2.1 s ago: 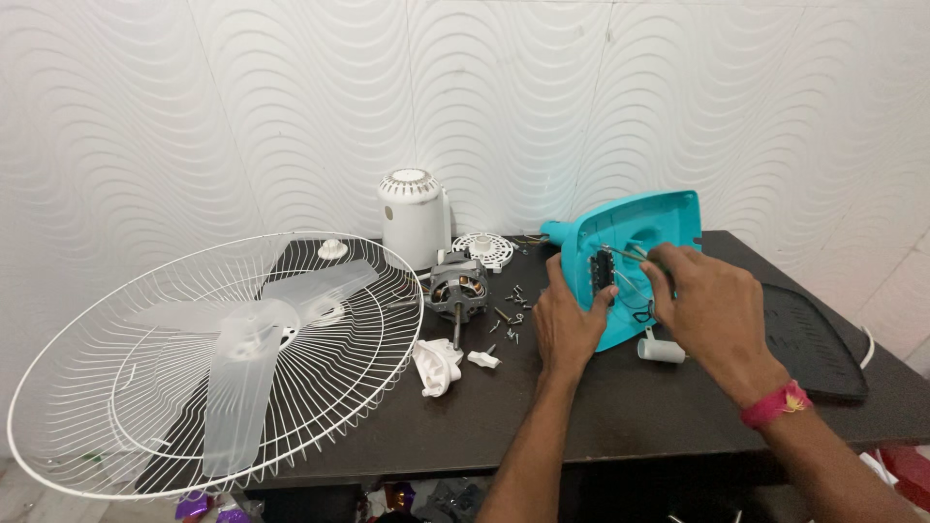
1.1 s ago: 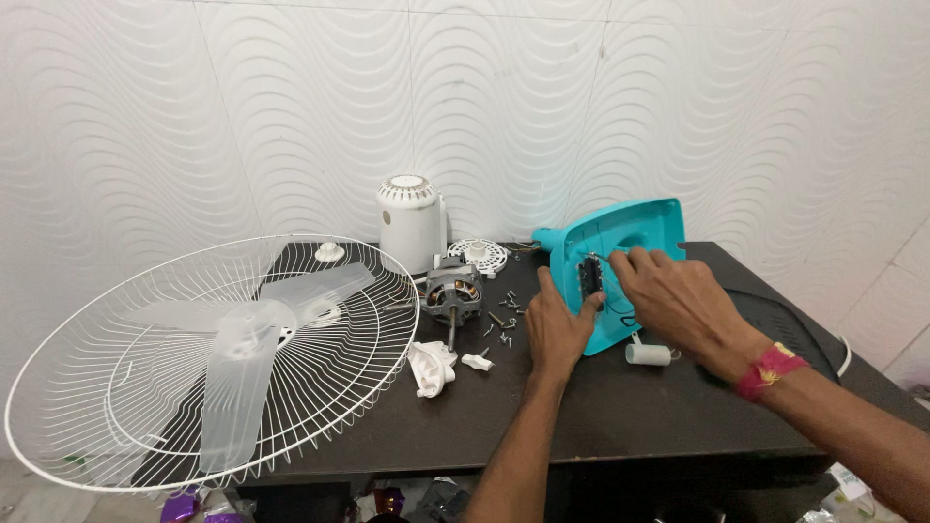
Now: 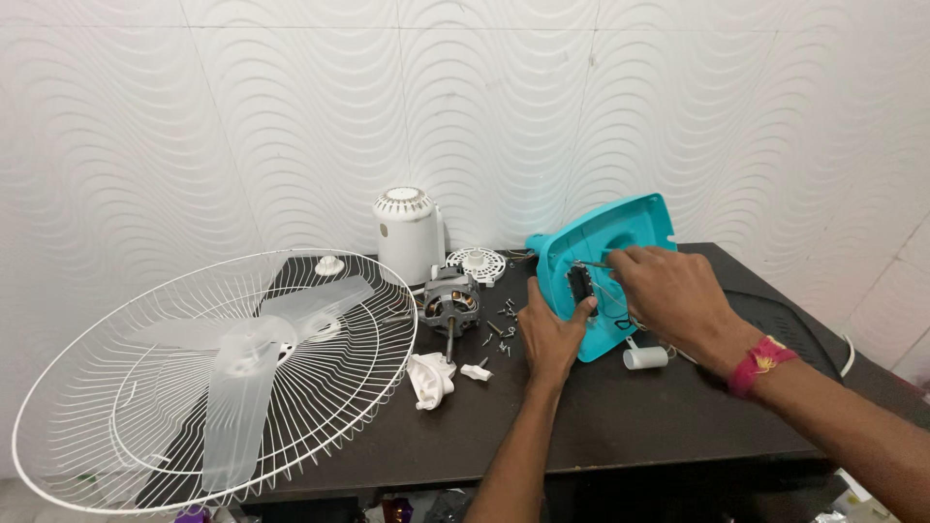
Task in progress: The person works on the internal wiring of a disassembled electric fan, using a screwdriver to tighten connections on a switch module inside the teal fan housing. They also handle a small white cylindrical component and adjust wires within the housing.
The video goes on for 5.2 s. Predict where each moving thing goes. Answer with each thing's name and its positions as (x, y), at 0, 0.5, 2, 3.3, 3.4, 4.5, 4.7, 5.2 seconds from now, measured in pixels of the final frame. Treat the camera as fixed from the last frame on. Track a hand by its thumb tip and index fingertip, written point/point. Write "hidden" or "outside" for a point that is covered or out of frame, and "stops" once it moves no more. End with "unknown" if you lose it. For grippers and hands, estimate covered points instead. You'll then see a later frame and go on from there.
right hand: (615, 277)/(618, 265) (624, 282)/(616, 265) (602, 270)/(626, 277) (610, 277)/(621, 262) (619, 276)/(624, 263) (612, 265)/(632, 271) (603, 259)/(632, 274) (616, 270)/(628, 257)

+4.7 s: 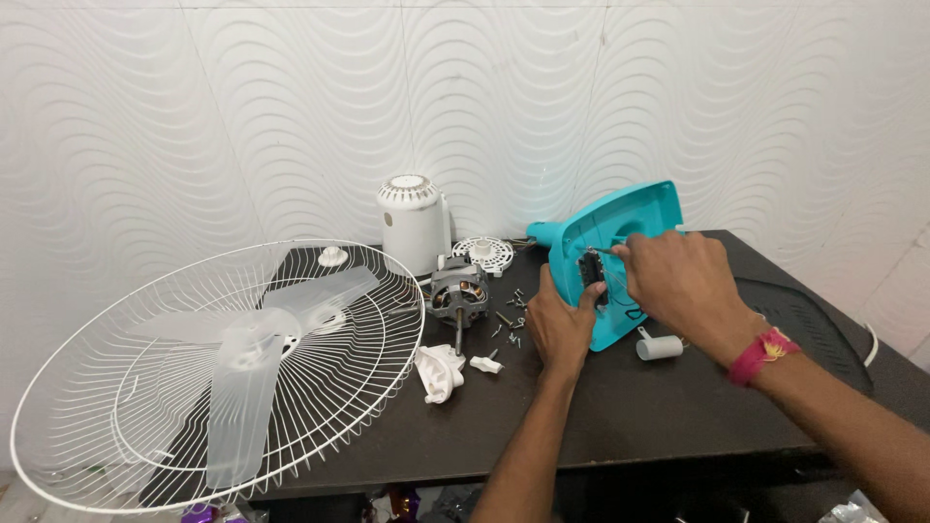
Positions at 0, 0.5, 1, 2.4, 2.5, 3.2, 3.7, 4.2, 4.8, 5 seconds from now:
green-handled screwdriver: (615, 251) (628, 253) (626, 249) (705, 273) (716, 295) (731, 334) stops
left hand: (607, 283)/(566, 282) (606, 282)/(564, 280) (606, 282)/(565, 278) (601, 298)/(571, 279) (602, 304)/(570, 282) (593, 286)/(579, 285) (608, 307)/(578, 287) (586, 299)/(576, 289) (615, 317)/(568, 286) (614, 315)/(568, 287)
right hand: (615, 251)/(645, 266) (629, 262)/(641, 249) (635, 259)/(641, 250) (701, 277)/(707, 288) (712, 301)/(723, 308) (723, 314)/(749, 312) (625, 341)/(615, 334) (571, 314)/(568, 301) (515, 328)/(509, 327) (520, 329)/(508, 329)

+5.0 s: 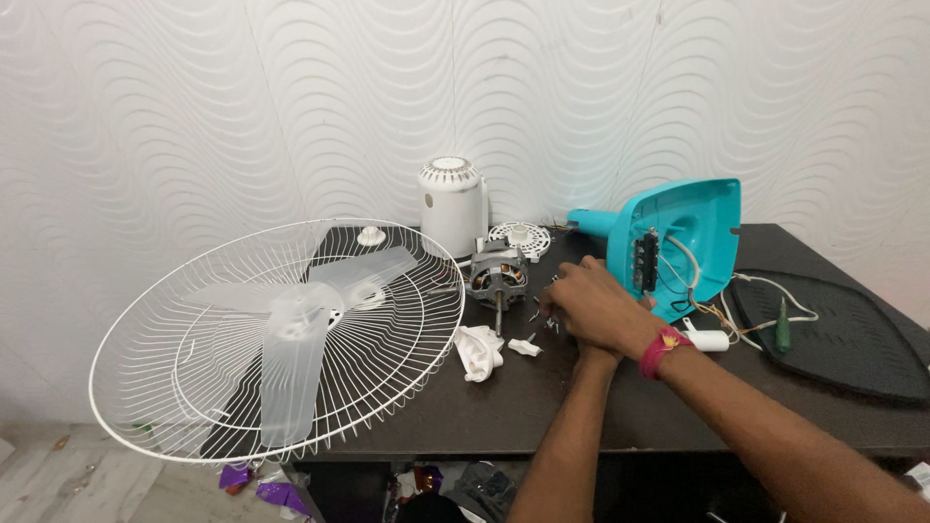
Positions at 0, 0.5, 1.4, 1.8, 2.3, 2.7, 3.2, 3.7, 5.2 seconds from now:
small metal screw: hidden hidden hidden (544, 286) (675, 286) (671, 299) stops
left hand: (657, 305)/(609, 274) (656, 305)/(601, 269) (656, 304)/(617, 288) (647, 299)/(617, 276) (658, 305)/(619, 279) (644, 307)/(613, 273) (638, 307)/(617, 275) (645, 309)/(627, 273) (657, 316)/(633, 278)
right hand: (560, 314)/(548, 313) (568, 319)/(544, 316) (549, 316)/(551, 313) (550, 286)/(555, 285) (680, 279)/(679, 274) (684, 303)/(679, 296) (666, 306)/(667, 295) (669, 300)/(675, 290) (678, 294)/(675, 314)

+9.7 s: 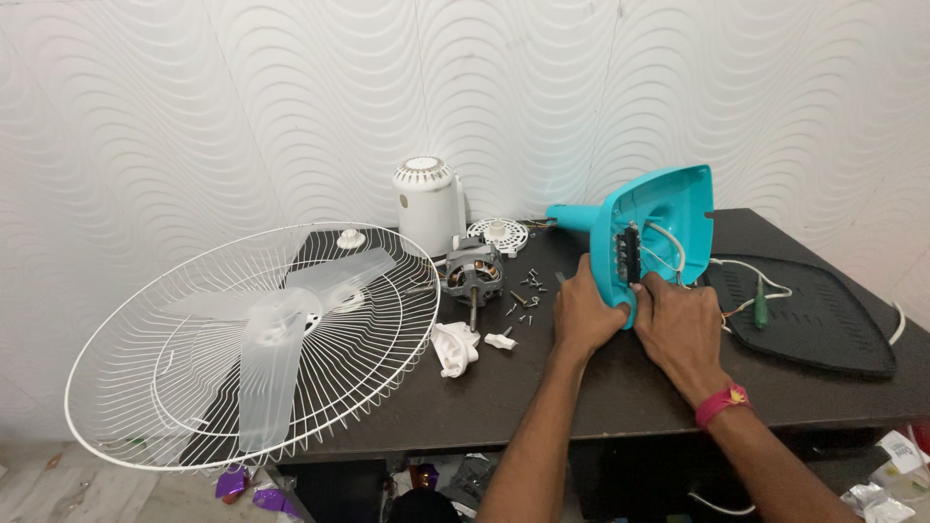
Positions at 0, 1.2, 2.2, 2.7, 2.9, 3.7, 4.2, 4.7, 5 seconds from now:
green-handled screwdriver: (760, 304) (760, 304) (678, 297) (678, 296) (674, 297) (663, 303) (664, 301) (671, 302) (663, 298)
right hand: (637, 285)/(645, 294) (797, 324)/(807, 305) (687, 302)/(691, 291) (688, 308)/(685, 287) (685, 310)/(681, 285) (671, 307)/(686, 305) (671, 310)/(685, 306) (668, 309)/(678, 293) (668, 301)/(681, 304)

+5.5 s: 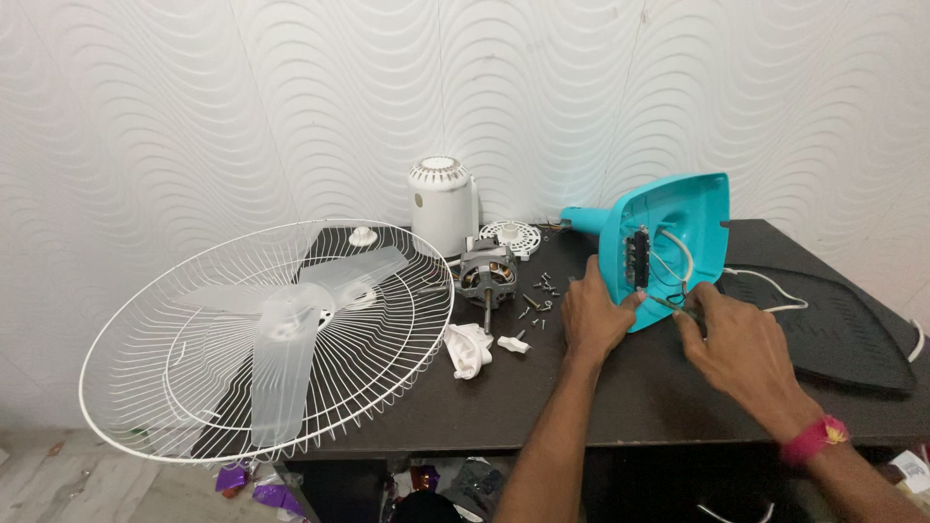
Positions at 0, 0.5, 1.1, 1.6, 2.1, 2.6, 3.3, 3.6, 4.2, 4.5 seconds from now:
right hand: (679, 313)/(694, 308) (679, 316)/(696, 307) (675, 309)/(692, 315) (683, 303)/(680, 314) (679, 315)/(674, 299) (683, 300)/(690, 300) stops

